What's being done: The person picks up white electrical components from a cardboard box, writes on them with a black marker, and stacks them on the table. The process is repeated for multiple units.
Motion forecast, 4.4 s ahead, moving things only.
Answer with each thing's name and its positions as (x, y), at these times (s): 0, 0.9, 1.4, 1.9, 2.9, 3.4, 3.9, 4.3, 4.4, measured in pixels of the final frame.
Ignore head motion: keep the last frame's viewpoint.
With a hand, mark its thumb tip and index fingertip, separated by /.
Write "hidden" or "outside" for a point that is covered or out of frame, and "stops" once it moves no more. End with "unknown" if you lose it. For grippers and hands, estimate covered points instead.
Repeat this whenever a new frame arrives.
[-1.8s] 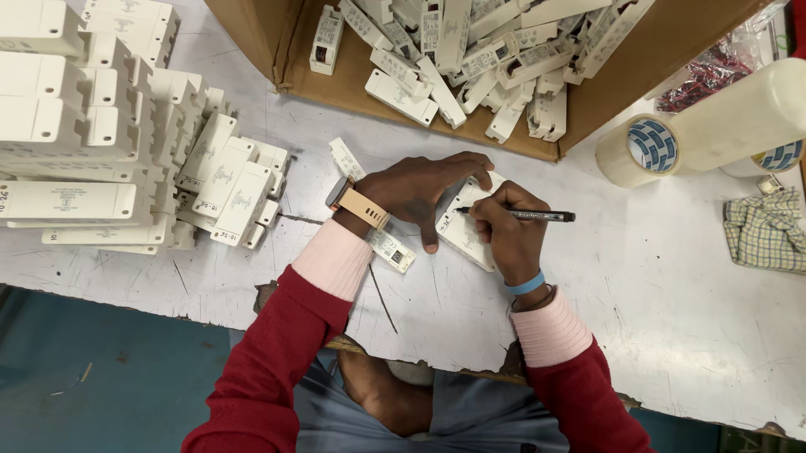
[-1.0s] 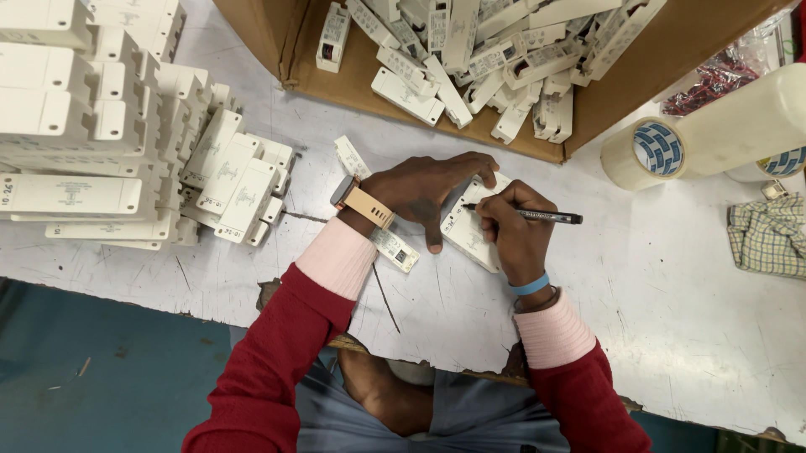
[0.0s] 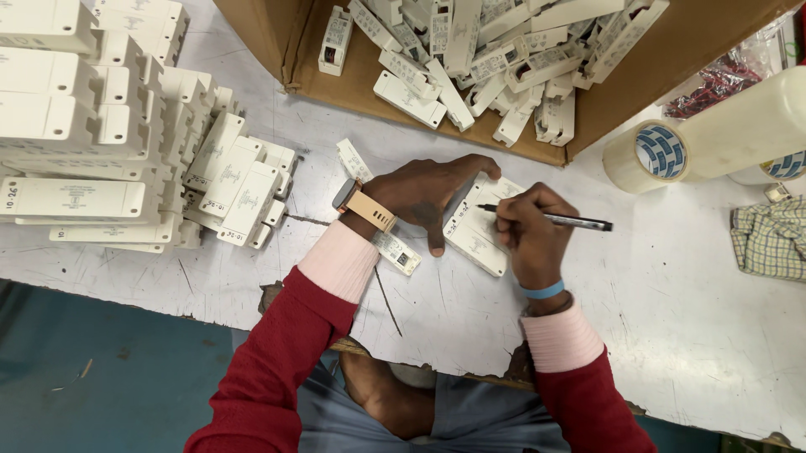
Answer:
black marker pen: (545, 216) (538, 204) (538, 203) (542, 202) (540, 200) (553, 180) (548, 189) stops
right hand: (512, 201)/(516, 215) (502, 192)/(507, 205) (501, 191)/(508, 206) (508, 189)/(511, 202) (510, 187)/(509, 201) (519, 168)/(523, 182) (515, 178)/(517, 190) stops

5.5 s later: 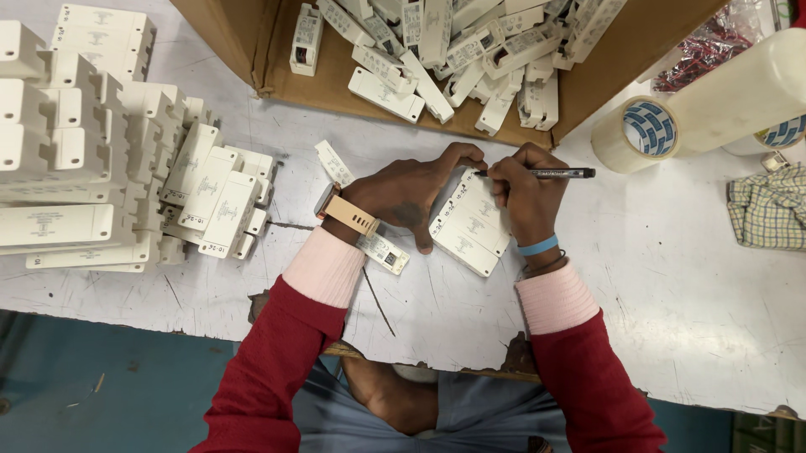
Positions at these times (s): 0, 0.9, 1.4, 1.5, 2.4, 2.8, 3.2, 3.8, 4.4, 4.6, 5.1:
black marker pen: (535, 172) (540, 173) (536, 176) (520, 181) (484, 233) (247, 169) (252, 163) (393, 138) (427, 145) (432, 179) (270, 116)
bunch of three white electrical components: (472, 229) (473, 230) (472, 217) (468, 214) (440, 211) (222, 187) (202, 157) (213, 155) stops
white electrical component: (489, 187) (491, 189) (489, 171) (482, 160) (474, 166) (474, 166) (474, 166) (474, 166) (418, 171) (415, 168) (182, 145)
left hand: (419, 255)/(473, 160) (421, 256)/(472, 162) (421, 246)/(468, 147) (422, 240)/(464, 140) (298, 282)/(285, 272) (246, 260)/(229, 249) (244, 260)/(228, 247) (247, 263)/(223, 243) (253, 262)/(244, 255) stops
right hand: (501, 164)/(507, 178) (506, 163)/(510, 177) (495, 151)/(504, 143) (469, 191)/(499, 152) (423, 241)/(471, 202) (245, 231)/(208, 163) (244, 182)/(215, 162) (363, 121)/(377, 110) (408, 150)/(429, 138) (417, 176)/(429, 160) (200, 119)/(234, 107)

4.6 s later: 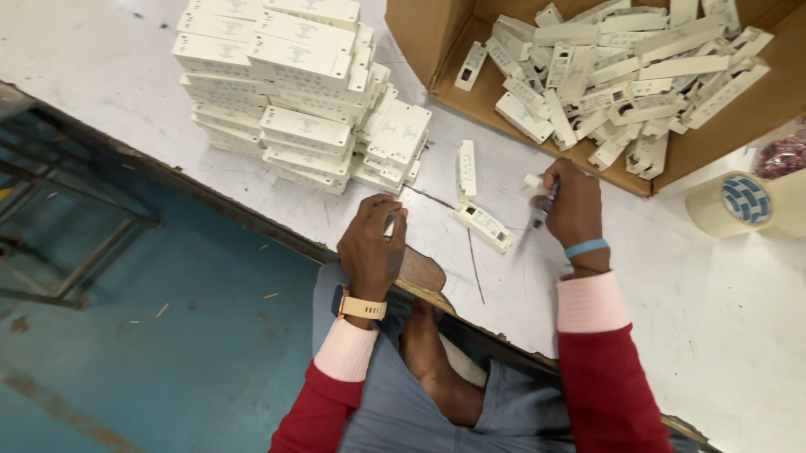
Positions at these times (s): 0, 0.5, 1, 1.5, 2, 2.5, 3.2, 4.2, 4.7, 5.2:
black marker pen: (548, 201) (468, 114) (481, 153) (577, 181) (569, 222) (571, 234) (593, 229) (663, 227) (641, 228) (620, 236)
white electrical component: (542, 186) (411, 114) (387, 119) stops
white electrical component: (467, 167) (467, 167) (467, 173) (509, 178) (536, 205) (540, 216) (567, 207) (573, 220) stops
white electrical component: (484, 226) (484, 226) (484, 226) (484, 226) (499, 227) (536, 232) (564, 222) (568, 237) stops
white electrical component: (524, 117) (524, 117) (524, 117) (524, 117) (524, 117) (524, 117) (531, 138) (515, 219) (534, 254) (552, 258)
white electrical component: hidden hidden hidden hidden hidden hidden hidden (624, 204) (589, 210) (581, 214)
left hand: (402, 211)/(398, 207) (406, 212)/(401, 208) (404, 210)/(400, 207) (412, 220)/(411, 208) (492, 233)/(486, 208) (541, 209)/(515, 194) (515, 154)/(546, 116) (528, 209)/(509, 202) (540, 253)/(503, 232) (545, 279)/(545, 182)
right hand: (534, 198)/(552, 185) (424, 103)/(448, 102) (454, 143)/(484, 145) (535, 184)/(557, 175) (534, 214)/(567, 208) (524, 252)/(558, 222) (549, 239)/(585, 217) (617, 209)/(664, 203) (595, 217)/(617, 208) (581, 215)/(604, 211)

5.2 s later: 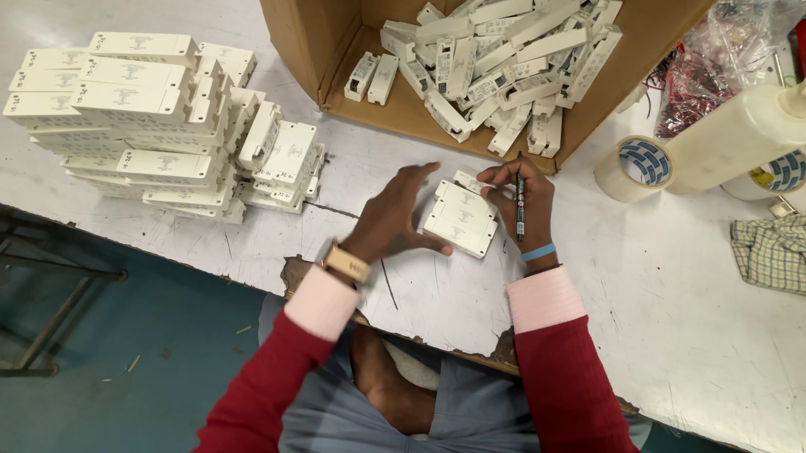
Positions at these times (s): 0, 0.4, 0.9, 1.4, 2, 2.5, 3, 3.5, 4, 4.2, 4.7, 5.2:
black marker pen: (520, 201) (515, 201) (539, 202) (543, 205) (501, 205) (505, 221) (488, 213) (486, 215) (489, 223) (489, 223) (488, 219) (486, 217)
white electrical component: (466, 200) (476, 195) (487, 191) (483, 193) (470, 196) (467, 198) (468, 200) stops
white electrical component: (461, 219) (470, 213) (476, 206) (473, 208) (462, 210) stops
white electrical component: (481, 187) (488, 181) (498, 175) (493, 180) (477, 180) (476, 183) (477, 185) (479, 186) stops
left hand: (452, 260)/(435, 163) (445, 251)/(477, 151) (442, 246)/(487, 159) (438, 244)/(482, 167) (430, 242)/(474, 164) (425, 244)/(465, 164) (426, 246)/(466, 169) (420, 241)/(467, 171) (421, 243)/(464, 176) stops
right hand: (482, 189)/(500, 180) (480, 184)/(500, 174) (538, 161)/(516, 169) (547, 170)/(522, 172) (462, 194)/(486, 177) (485, 183)/(469, 189) (452, 214)/(450, 210) (455, 213)/(453, 215) (455, 218)/(458, 226) (456, 219)/(459, 227) (454, 215)/(458, 224) (451, 214)/(456, 224)

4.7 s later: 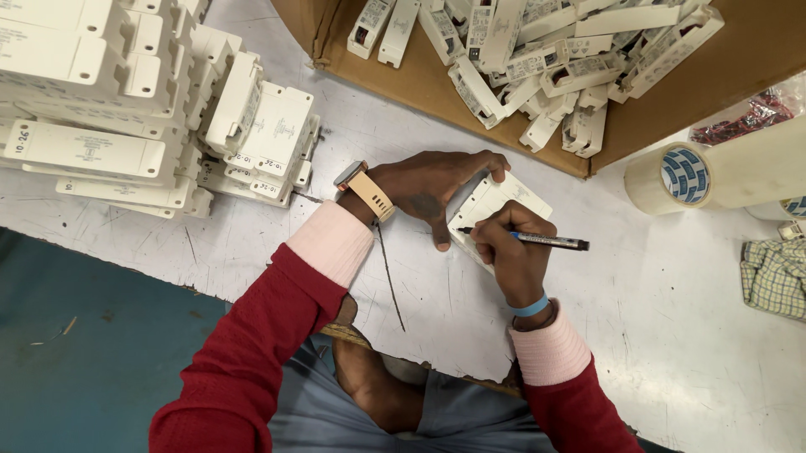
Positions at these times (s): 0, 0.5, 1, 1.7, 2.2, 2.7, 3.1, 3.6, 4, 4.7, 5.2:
black marker pen: (524, 237) (522, 235) (524, 236) (526, 232) (539, 231) (533, 222) (536, 221) (542, 223) (538, 221) (538, 219) (554, 220)
left hand: (436, 249)/(494, 178) (435, 249)/(494, 180) (437, 251)/(498, 179) (436, 251)/(497, 181) (437, 254)/(496, 183) (439, 251)/(497, 180) (443, 253)/(501, 180) (440, 252)/(500, 178) (439, 254)/(506, 176) (441, 255)/(505, 177) (447, 251)/(512, 168)
right hand: (482, 224)/(486, 237) (479, 223)/(484, 237) (485, 222)/(487, 234) (486, 219)/(489, 233) (500, 211)/(500, 222) (493, 210)/(499, 224) (497, 207)/(502, 221) (502, 207)/(506, 222) (500, 206)/(505, 220) (501, 204)/(506, 220) (517, 195)/(511, 210)

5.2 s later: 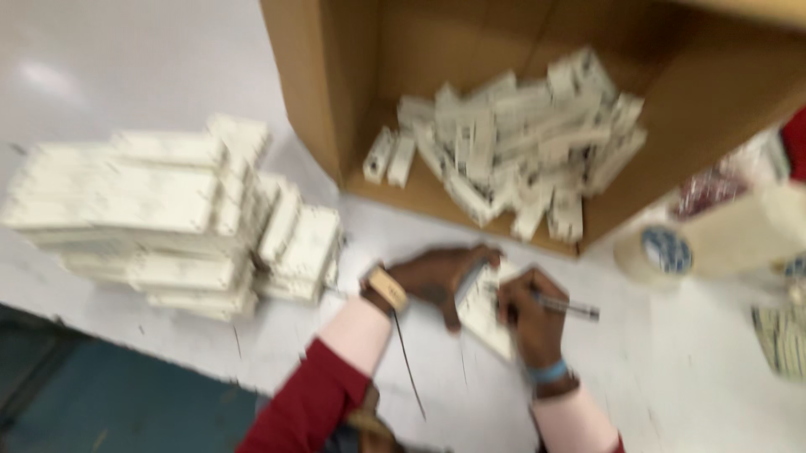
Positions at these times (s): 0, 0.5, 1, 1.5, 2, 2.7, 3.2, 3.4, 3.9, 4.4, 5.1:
black marker pen: (544, 301) (549, 305) (539, 299) (542, 295) (542, 296) (539, 293) (540, 292) (541, 292) (543, 292) (555, 294) (552, 282)
white electrical component: (514, 279) (520, 294) stops
left hand: (456, 335)/(503, 260) (456, 341)/(503, 277) (451, 336)/(496, 274) (449, 336)/(496, 273) (451, 339)/(497, 274) (451, 338)/(497, 274) (450, 337)/(498, 271) (450, 337)/(496, 274) (449, 337)/(497, 272) (451, 336)/(500, 255) (452, 338)/(501, 257)
right hand: (509, 282)/(506, 295) (513, 296)/(514, 293) (512, 289)/(511, 296) (514, 283)/(515, 294) (512, 284)/(515, 296) (509, 283)/(515, 295) (510, 280)/(516, 294) (512, 281)/(516, 292) (516, 280)/(517, 291) (527, 278)/(529, 289) (523, 270)/(528, 284)

